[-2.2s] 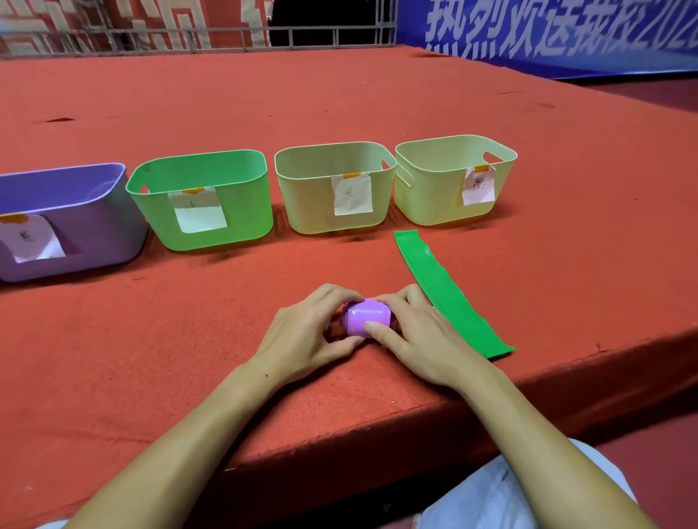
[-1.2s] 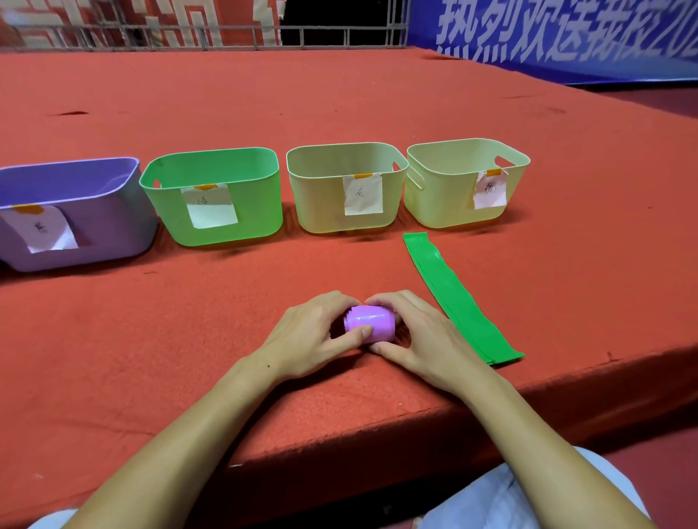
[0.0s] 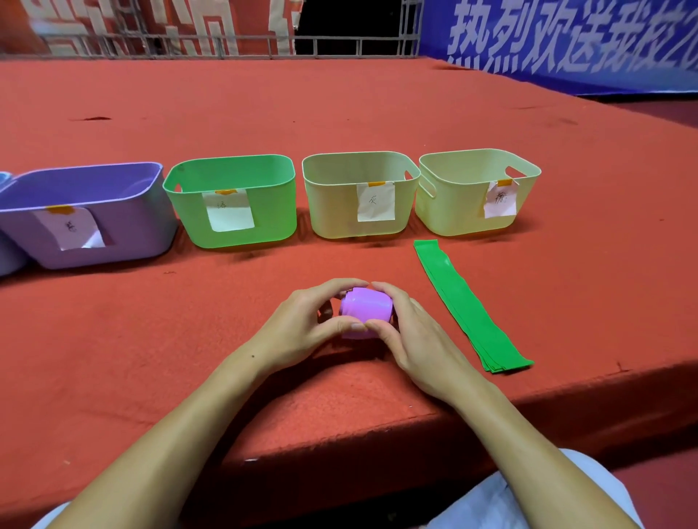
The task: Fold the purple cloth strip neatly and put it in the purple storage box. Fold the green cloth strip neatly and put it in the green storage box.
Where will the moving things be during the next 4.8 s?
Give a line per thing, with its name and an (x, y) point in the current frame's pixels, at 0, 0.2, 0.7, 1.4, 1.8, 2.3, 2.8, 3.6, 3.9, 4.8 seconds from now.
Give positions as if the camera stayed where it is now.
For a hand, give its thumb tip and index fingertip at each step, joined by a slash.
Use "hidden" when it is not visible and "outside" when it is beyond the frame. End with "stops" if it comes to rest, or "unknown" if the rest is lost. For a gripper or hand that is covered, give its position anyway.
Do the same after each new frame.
purple cloth strip: (366, 309) (350, 301) (258, 308) (51, 225) (62, 157) (88, 192) hidden hidden hidden hidden
left hand: (360, 320)/(366, 284) (343, 311)/(347, 274) (245, 315)/(252, 278) (35, 249)/(28, 209) (58, 179)/(49, 147) (81, 201)/(81, 193) (62, 187)/(73, 180) (371, 280)/(378, 267) (461, 332)/(462, 318) (480, 350)/(472, 345)
right hand: (371, 321)/(374, 285) (354, 314)/(362, 278) (263, 324)/(270, 290) (71, 248)/(80, 202) (82, 170)/(87, 146) (99, 197)/(103, 191) (118, 186)/(104, 178) (388, 276)/(382, 257) (475, 318)/(473, 303) (493, 365)/(489, 351)

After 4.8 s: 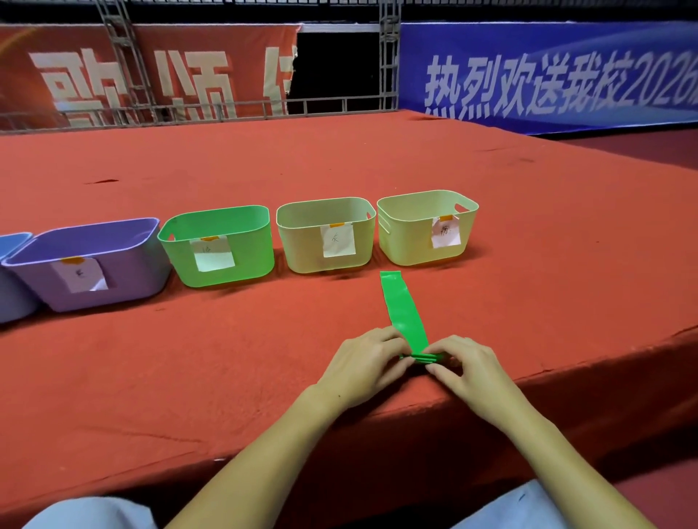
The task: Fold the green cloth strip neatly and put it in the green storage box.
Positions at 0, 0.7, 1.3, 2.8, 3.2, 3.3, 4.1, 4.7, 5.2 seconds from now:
green cloth strip: (407, 322) (384, 340) (378, 338) stops
left hand: (412, 357)/(409, 353) (378, 384)/(377, 379) (375, 380)/(377, 378) (379, 386)/(380, 374) (377, 380)/(381, 371) (376, 378)/(380, 369) (380, 382)/(376, 368) (377, 372)/(374, 369) (377, 377)/(374, 360)
right hand: (430, 371)/(425, 358) (385, 393)/(386, 385) (388, 387)/(391, 386) (386, 381)/(389, 380) (385, 381)/(388, 376) (383, 385)/(390, 372) (387, 374)/(389, 373) (379, 393)/(384, 370) (385, 376)/(385, 365)

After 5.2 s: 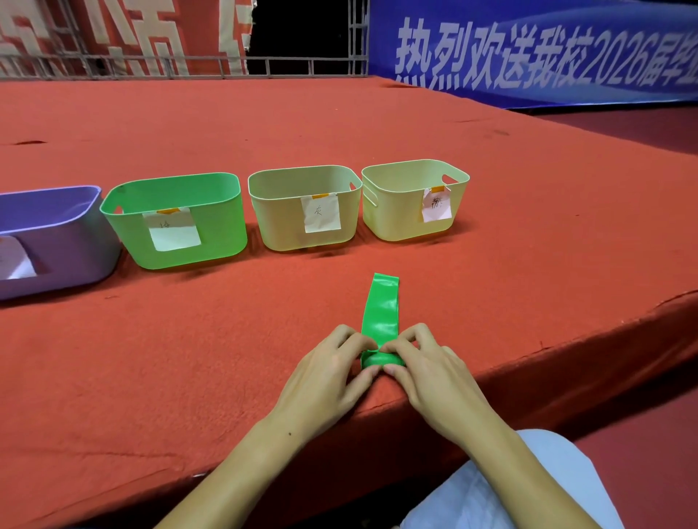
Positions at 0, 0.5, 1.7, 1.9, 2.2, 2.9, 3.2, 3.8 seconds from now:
green cloth strip: (382, 327) (382, 332) (381, 337) (383, 340) (385, 343) (381, 337) stops
left hand: (379, 367)/(374, 348) (375, 366)/(372, 352) (376, 368)/(373, 350) (376, 360)/(372, 349) (376, 359)/(376, 344) (385, 290)/(382, 290) (386, 294)/(385, 294) (381, 299)/(382, 289)
right hand: (386, 364)/(384, 352) (388, 363)/(385, 345) (389, 364)/(385, 346) (383, 380)/(389, 351) (381, 376)/(389, 356) (379, 370)/(381, 344) (381, 363)/(381, 342) (383, 359)/(379, 338)

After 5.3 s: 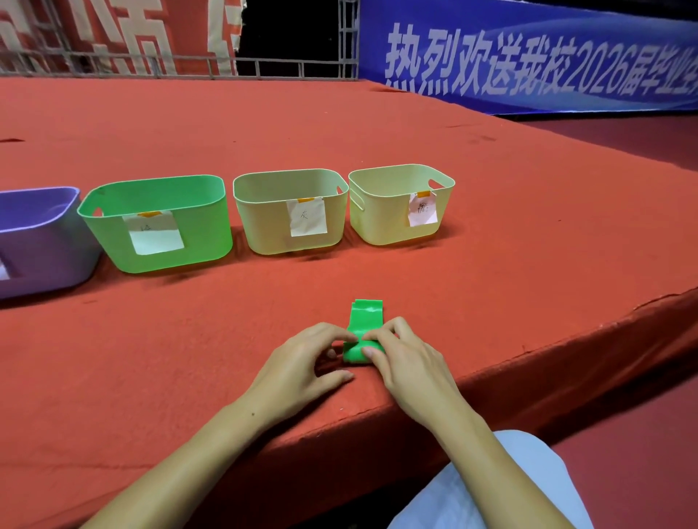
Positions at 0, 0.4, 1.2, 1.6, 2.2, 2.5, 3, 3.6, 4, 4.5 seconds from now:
green cloth strip: (363, 337) (364, 344) (363, 349) (365, 349) (363, 345) (363, 340) (364, 342) (363, 336) (356, 337) (317, 335)
left hand: (353, 375)/(355, 342) (353, 356)/(354, 340) (353, 371)/(356, 342) (355, 358)/(359, 339) (353, 346)/(351, 339) (356, 346)/(351, 331) (354, 350)/(354, 329) (351, 338)/(354, 319) (355, 351)/(351, 323) (306, 345)/(308, 326)
right hand: (367, 348)/(366, 340) (362, 370)/(364, 342) (364, 362)/(367, 341) (364, 359)/(367, 336) (366, 363)/(371, 338) (367, 352)/(372, 333) (364, 354)/(370, 328) (363, 348)/(370, 326) (359, 345)/(362, 323) (319, 352)/(321, 326)

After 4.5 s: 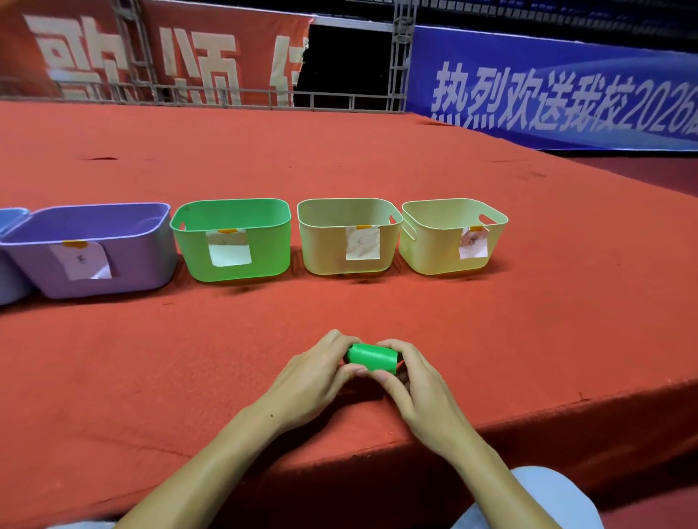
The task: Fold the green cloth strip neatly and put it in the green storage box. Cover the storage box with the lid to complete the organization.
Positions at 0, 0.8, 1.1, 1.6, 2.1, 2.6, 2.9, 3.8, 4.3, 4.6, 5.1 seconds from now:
green cloth strip: (373, 357) (256, 302) (235, 251) (233, 205) hidden hidden hidden hidden hidden hidden hidden
brown lid: hidden outside outside outside outside outside outside outside (125, 237) (265, 216) (417, 201)
left hand: (362, 365)/(363, 347) (249, 311)/(248, 287) (227, 261)/(224, 236) (227, 215)/(222, 200) (224, 217)/(220, 206) (107, 236)/(119, 233) outside outside outside (186, 193)/(172, 170) (388, 204)/(378, 200)
right hand: (375, 373)/(377, 348) (266, 317)/(259, 290) (244, 265)/(252, 241) (242, 216)/(245, 199) (241, 219)/(241, 209) (185, 232)/(181, 220) (59, 283)/(51, 271) outside (128, 262)/(179, 230) (297, 224)/(328, 202) (447, 199)/(458, 190)

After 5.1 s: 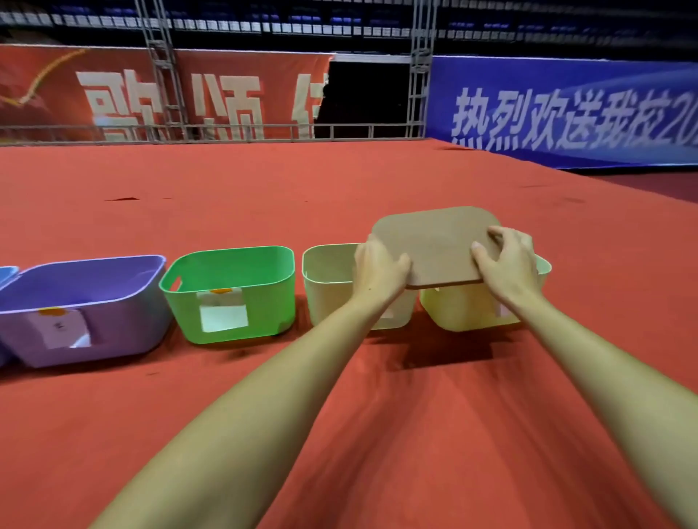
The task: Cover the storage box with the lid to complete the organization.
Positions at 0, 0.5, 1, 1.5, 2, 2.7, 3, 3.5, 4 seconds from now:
brown lid: (438, 247) (479, 250) (476, 255) (474, 259) (474, 260) (465, 260) (463, 259) (481, 262) (481, 262)
left hand: (402, 257)/(391, 250) (451, 257)/(444, 262) (454, 259)/(436, 263) (447, 268)/(435, 259) (465, 265)/(429, 258) (469, 265)/(428, 256) (463, 274)/(439, 271) (373, 275)/(369, 278) (48, 389)/(54, 389)
right hand: (474, 248)/(488, 236) (516, 247)/(524, 239) (516, 249)/(518, 242) (513, 251)/(505, 240) (494, 254)/(507, 251) (474, 252)/(483, 245) (477, 250)/(486, 252) (418, 260)/(410, 257) (142, 359)/(132, 358)

